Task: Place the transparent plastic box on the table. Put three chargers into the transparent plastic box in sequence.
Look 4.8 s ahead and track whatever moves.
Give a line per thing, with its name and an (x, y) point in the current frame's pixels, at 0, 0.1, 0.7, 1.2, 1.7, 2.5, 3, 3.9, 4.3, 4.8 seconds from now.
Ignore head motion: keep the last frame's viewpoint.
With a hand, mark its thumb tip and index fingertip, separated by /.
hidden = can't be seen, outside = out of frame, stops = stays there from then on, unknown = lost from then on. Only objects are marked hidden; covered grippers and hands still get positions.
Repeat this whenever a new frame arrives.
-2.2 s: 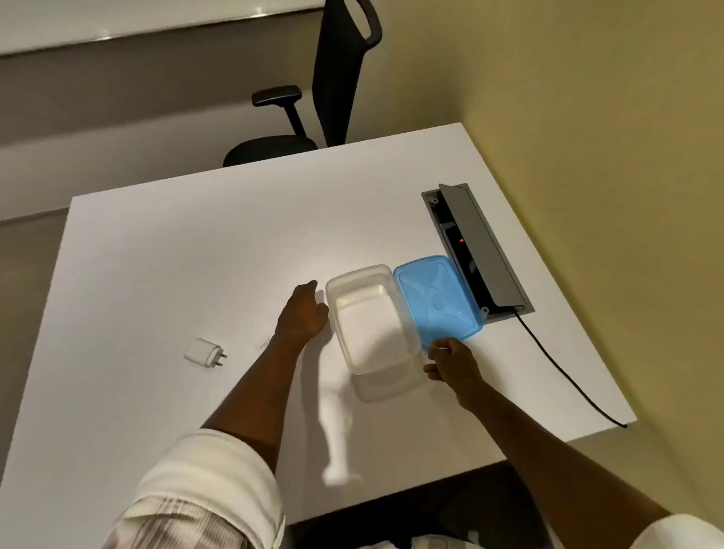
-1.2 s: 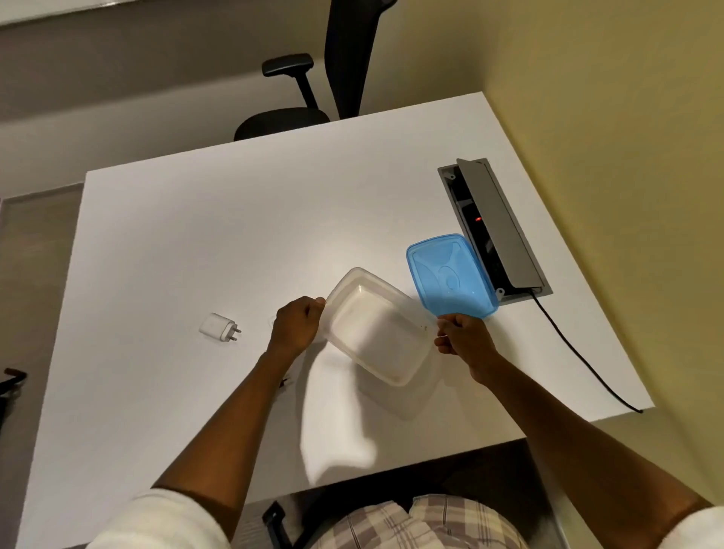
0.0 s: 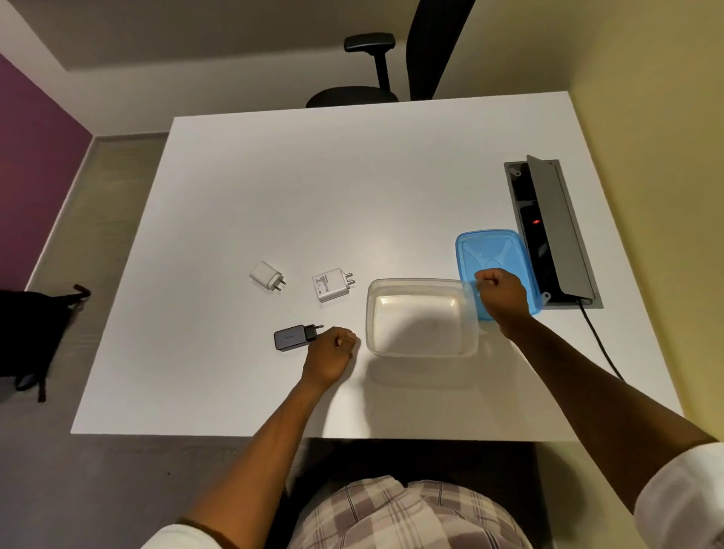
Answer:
dark gray charger: (294, 337) (294, 337) (294, 337) (293, 338) (298, 344) (380, 321) (398, 327) (389, 318) stops
large white charger: (331, 284) (331, 284) (331, 284) (331, 284) (331, 284) (331, 284) (331, 284) (331, 284) (325, 279) (316, 281)
left hand: (351, 337)/(356, 345) (335, 340)/(342, 346) (261, 345)/(265, 343) (264, 345)/(253, 319) (277, 344)/(257, 320) stops
right hand: (483, 285)/(481, 290) (470, 274)/(465, 274) (311, 327)/(315, 317) (277, 347)/(287, 327) (284, 360)/(288, 334) (377, 337)/(366, 309) (403, 346)/(385, 322) (310, 307)/(325, 287) (310, 290)/(336, 264) (308, 293)/(306, 269)

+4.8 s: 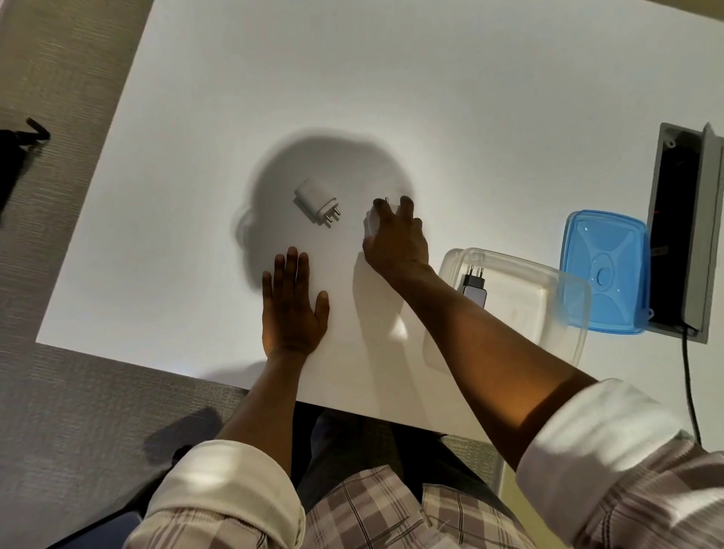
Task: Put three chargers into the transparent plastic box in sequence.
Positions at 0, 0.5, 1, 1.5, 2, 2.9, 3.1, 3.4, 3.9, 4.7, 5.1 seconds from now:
large white charger: (382, 223) (384, 225) (508, 298) (501, 302) (507, 308) stops
small white charger: (317, 199) (317, 199) (317, 199) (317, 199) (317, 199) (314, 201) (323, 200) (347, 199) (535, 276) (533, 305) (530, 305)
right hand: (375, 240)/(378, 205) (367, 249)/(384, 205) (487, 322)/(524, 272) (483, 323)/(511, 287) (498, 320)/(520, 289) (342, 194)/(300, 201) (342, 199)/(312, 193) (346, 217)/(348, 187) (518, 275)/(546, 270) (528, 313)/(548, 302) (514, 307)/(543, 299)

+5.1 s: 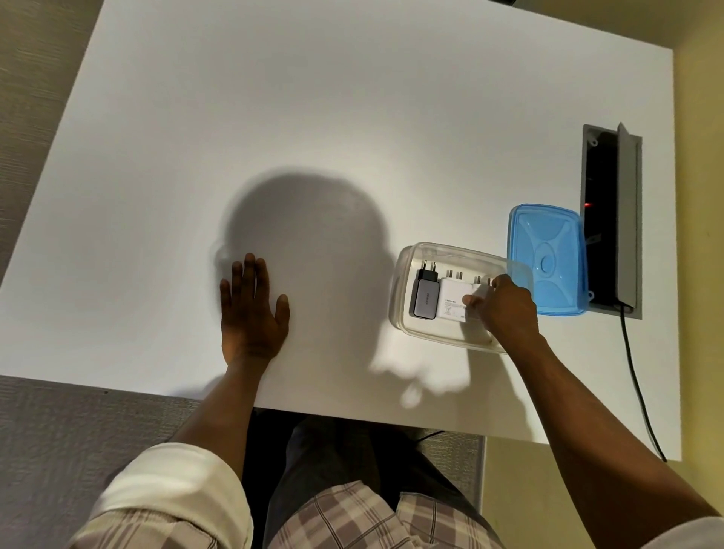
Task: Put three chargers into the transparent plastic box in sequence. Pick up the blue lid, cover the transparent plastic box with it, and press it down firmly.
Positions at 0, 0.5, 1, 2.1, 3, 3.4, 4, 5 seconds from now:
blue plastic lid: (547, 260) (547, 260) (547, 260) (550, 258) (556, 191) (501, 265) (481, 308) (477, 300)
left hand: (279, 298)/(255, 263) (279, 294)/(257, 263) (398, 220)/(395, 202) (541, 214)/(521, 205) (490, 124)/(485, 159) (439, 263)/(437, 226) (448, 304)/(433, 251) (442, 288)/(426, 247)
right hand: (465, 297)/(492, 287) (492, 287)/(508, 272) (591, 279)/(612, 267) (579, 301)/(588, 302) (648, 224)/(635, 228) (563, 307)/(587, 281) (520, 356)/(538, 322) (524, 327)/(548, 294)

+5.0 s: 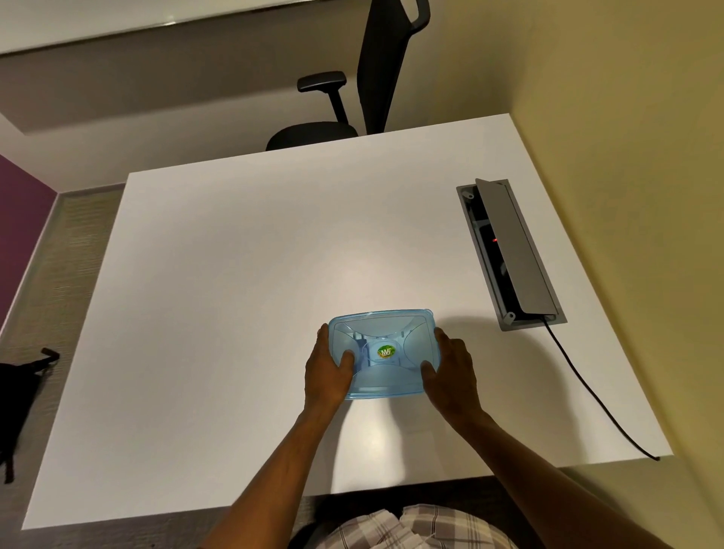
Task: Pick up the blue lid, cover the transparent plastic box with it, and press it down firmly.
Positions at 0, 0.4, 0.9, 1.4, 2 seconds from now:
left hand: (346, 353)/(328, 325) (350, 362)/(326, 331) (354, 363)/(327, 332) (356, 368)/(340, 330) (362, 372)/(344, 328)
right hand: (426, 363)/(439, 330) (418, 356)/(435, 333) (415, 354)/(434, 316) (407, 356)/(415, 322) (396, 359)/(413, 321)

